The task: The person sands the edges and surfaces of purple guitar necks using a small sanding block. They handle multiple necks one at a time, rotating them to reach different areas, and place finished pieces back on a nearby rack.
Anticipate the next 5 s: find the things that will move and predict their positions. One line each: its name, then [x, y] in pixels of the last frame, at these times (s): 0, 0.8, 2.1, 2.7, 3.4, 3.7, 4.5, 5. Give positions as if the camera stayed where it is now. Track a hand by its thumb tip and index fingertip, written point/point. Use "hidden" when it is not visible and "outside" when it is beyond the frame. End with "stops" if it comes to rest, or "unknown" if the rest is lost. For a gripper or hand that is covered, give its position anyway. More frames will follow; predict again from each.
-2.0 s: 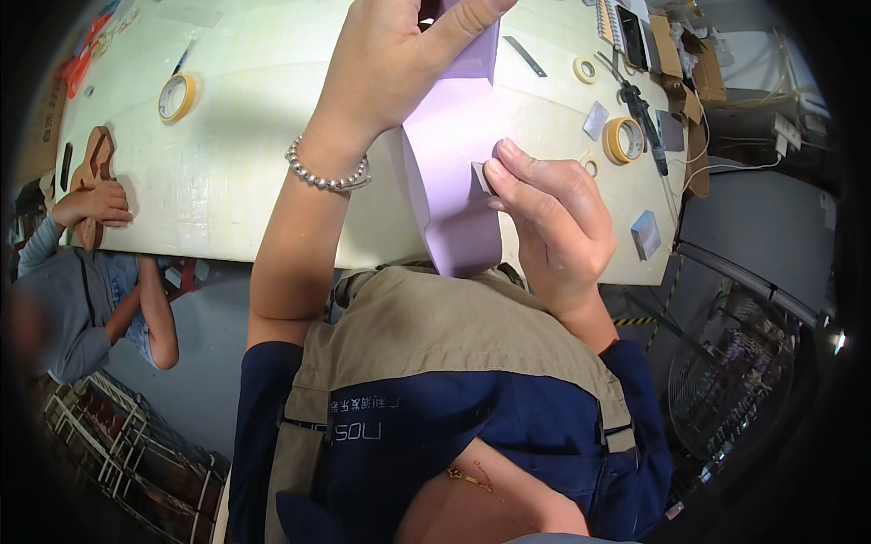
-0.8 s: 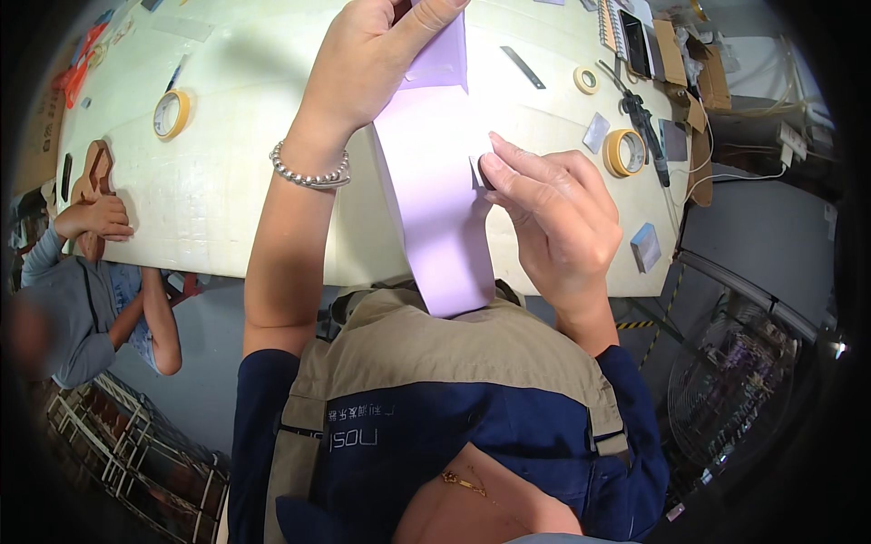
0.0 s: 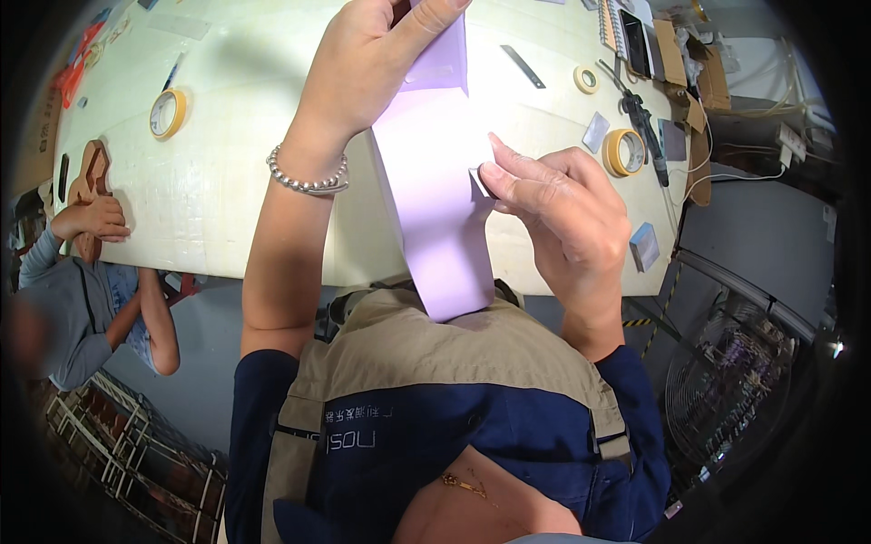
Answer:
purple ukulele: [430, 150] [420, 142] [225, 152] [232, 141] [357, 178] [360, 180] [344, 196] [343, 194]
small metal scraper blade: [480, 182] [582, 176] [352, 34] hidden hidden [500, 46] [400, 82] [394, 93]
small white filler stick: hidden hidden outside outside [376, 199] [361, 199] [233, 213] [247, 185]
left hand: outside outside [176, 98]/[196, 74] [200, 75]/[187, 50] [364, 26]/[409, 25] [395, 58]/[410, 30] [370, 126]/[378, 87] [382, 134]/[377, 84]
right hand: [498, 201]/[491, 167] [578, 181]/[570, 159] [342, 48]/[345, 47] outside [408, 89]/[436, 36] [396, 74]/[418, 16] [404, 91]/[413, 92] [394, 96]/[410, 100]

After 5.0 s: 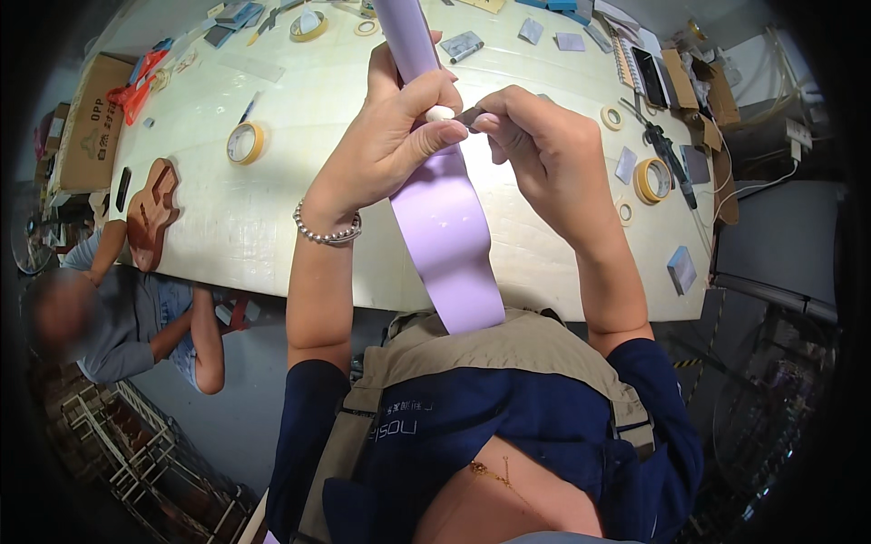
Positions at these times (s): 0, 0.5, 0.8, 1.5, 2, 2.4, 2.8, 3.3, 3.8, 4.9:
purple ukulele: [437, 188] [426, 167] [433, 178] [437, 187] [437, 190] [438, 191] [436, 191] [440, 193] [442, 198] [441, 202]
small metal scraper blade: [472, 118] [517, 163] [498, 205] [479, 184] [482, 186] [479, 185] [480, 192] [479, 194] [480, 192] [490, 200]
left hand: [471, 139]/[458, 115] [390, 45]/[413, 54] [401, 47]/[421, 63] [425, 46]/[435, 70] [432, 45]/[437, 72] [431, 46]/[439, 72] [430, 44]/[439, 71] [436, 45]/[442, 70] [436, 47]/[445, 72] [428, 45]/[437, 71]
right hand: [473, 120]/[483, 124] [523, 154]/[498, 152] [493, 214]/[484, 187] [480, 199]/[474, 163] [482, 202]/[475, 166] [484, 198]/[475, 163] [482, 207]/[475, 171] [480, 208]/[476, 172] [483, 208]/[478, 171] [482, 215]/[478, 180]

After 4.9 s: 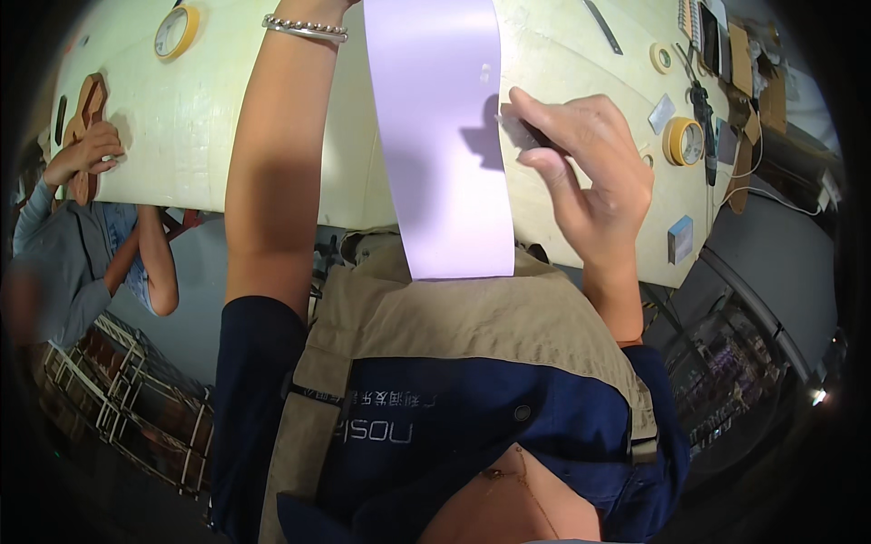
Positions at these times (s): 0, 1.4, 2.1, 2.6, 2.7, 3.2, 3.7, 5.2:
purple ukulele: [435, 106] [455, 118] [455, 120] [455, 121] [454, 122] [455, 125] [458, 125] [459, 44]
small metal scraper blade: [523, 132] [472, 148] [473, 133] [473, 134] [474, 134] [476, 158] [473, 159] outside
right hand: [504, 149]/[513, 97] [486, 153]/[490, 145] [499, 143]/[499, 135] [496, 144]/[498, 137] [495, 145]/[497, 138] [496, 168]/[500, 161] [492, 171]/[503, 163] outside

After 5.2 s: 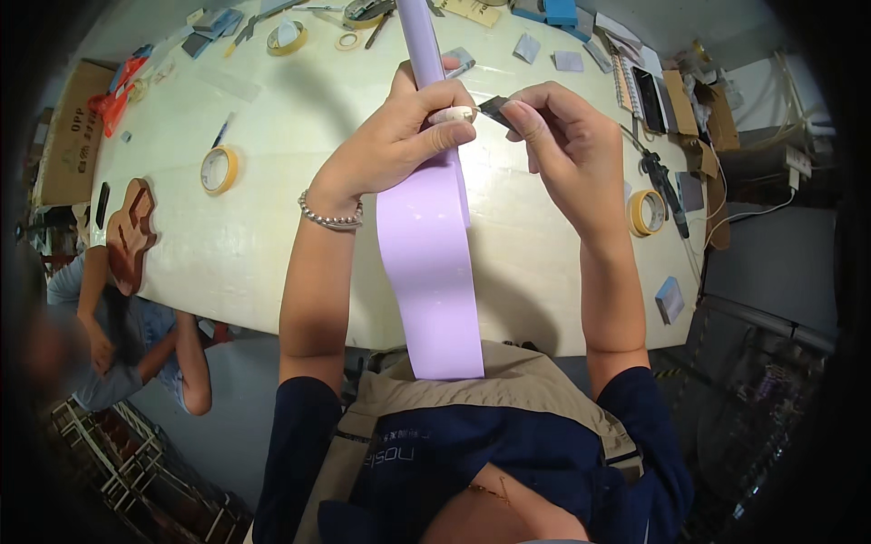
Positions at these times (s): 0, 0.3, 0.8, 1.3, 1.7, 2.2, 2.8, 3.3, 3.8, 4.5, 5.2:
purple ukulele: [423, 218] [424, 217] [423, 214] [439, 268] [447, 278] [450, 281] stops
small metal scraper blade: [497, 112] [490, 113] [502, 127] [496, 313] [487, 315] [488, 315] [488, 313] [492, 324] [489, 312] [491, 325] [487, 338]
left hand: [476, 134]/[471, 124] [471, 130]/[472, 115] [461, 110]/[466, 109] [459, 84]/[448, 107] [471, 91]/[453, 114] [482, 93]/[460, 118] [481, 94]/[460, 117] [477, 92]/[455, 117] [480, 96]/[459, 117] [478, 95]/[454, 119] [481, 95]/[451, 119]
right hand: [506, 107]/[503, 111] [497, 114]/[500, 111] [507, 118]/[497, 138] [503, 318]/[491, 303] [496, 324]/[488, 306] [501, 324]/[495, 309] [501, 319]/[493, 307] [502, 335]/[495, 315] [503, 321]/[494, 307] [500, 337]/[496, 322] [499, 345]/[494, 331]

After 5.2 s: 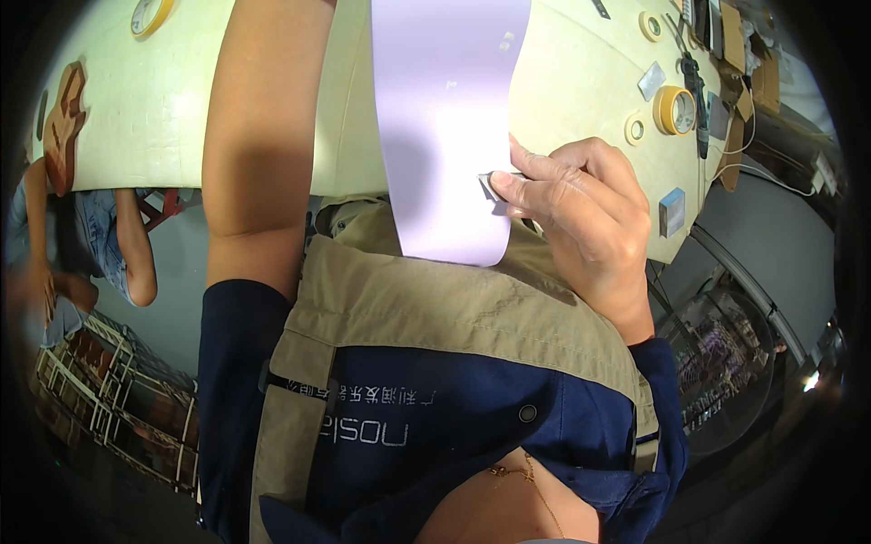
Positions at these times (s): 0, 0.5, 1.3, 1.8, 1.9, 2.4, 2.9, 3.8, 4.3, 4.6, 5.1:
purple ukulele: [444, 103] [443, 104] [438, 102] [441, 104] [439, 104] [440, 103] [433, 101] [434, 105] [432, 103] [428, 95] [428, 41]
small metal scraper blade: [491, 186] [490, 180] [502, 183] [494, 187] [493, 193] [494, 192] [509, 179] [506, 185] [506, 178] [551, 130] [636, 43]
right hand: [506, 202]/[506, 178] [506, 197]/[508, 172] [512, 209]/[513, 178] [510, 201]/[515, 178] [510, 205]/[514, 181] [511, 208]/[514, 183] [516, 202]/[517, 179] [516, 197]/[529, 192] [513, 196]/[523, 182] [576, 184]/[573, 165] [646, 38]/[617, 30]

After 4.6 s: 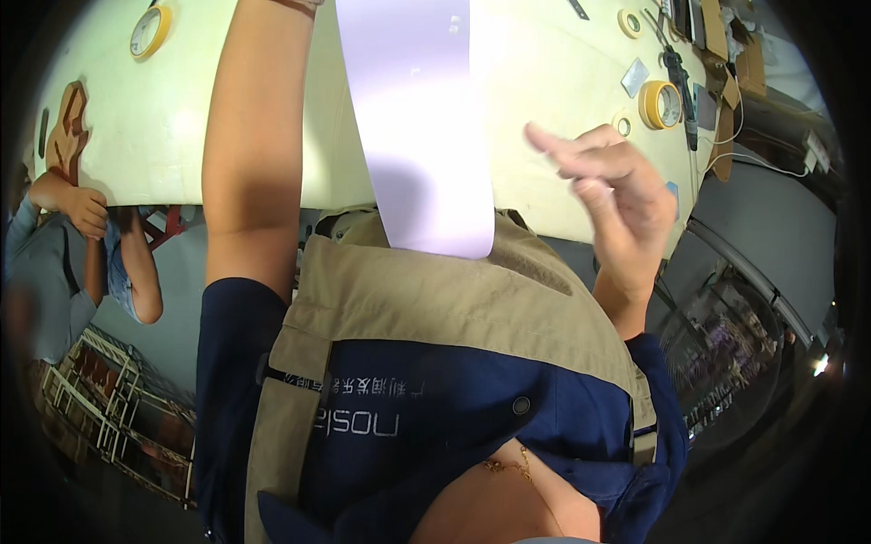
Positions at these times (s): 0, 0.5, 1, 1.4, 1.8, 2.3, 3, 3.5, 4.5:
purple ukulele: [415, 106] [410, 55] [395, 1] outside [397, 0] [394, 1] [415, 109] [412, 123] [415, 126]
small metal scraper blade: [529, 130] [602, 38] outside outside outside outside [487, 222] [474, 214] [476, 212]
right hand: [555, 179]/[552, 161] [611, 32]/[584, 28] outside outside outside outside [493, 239]/[492, 214] [485, 229]/[486, 210] [487, 234]/[488, 209]

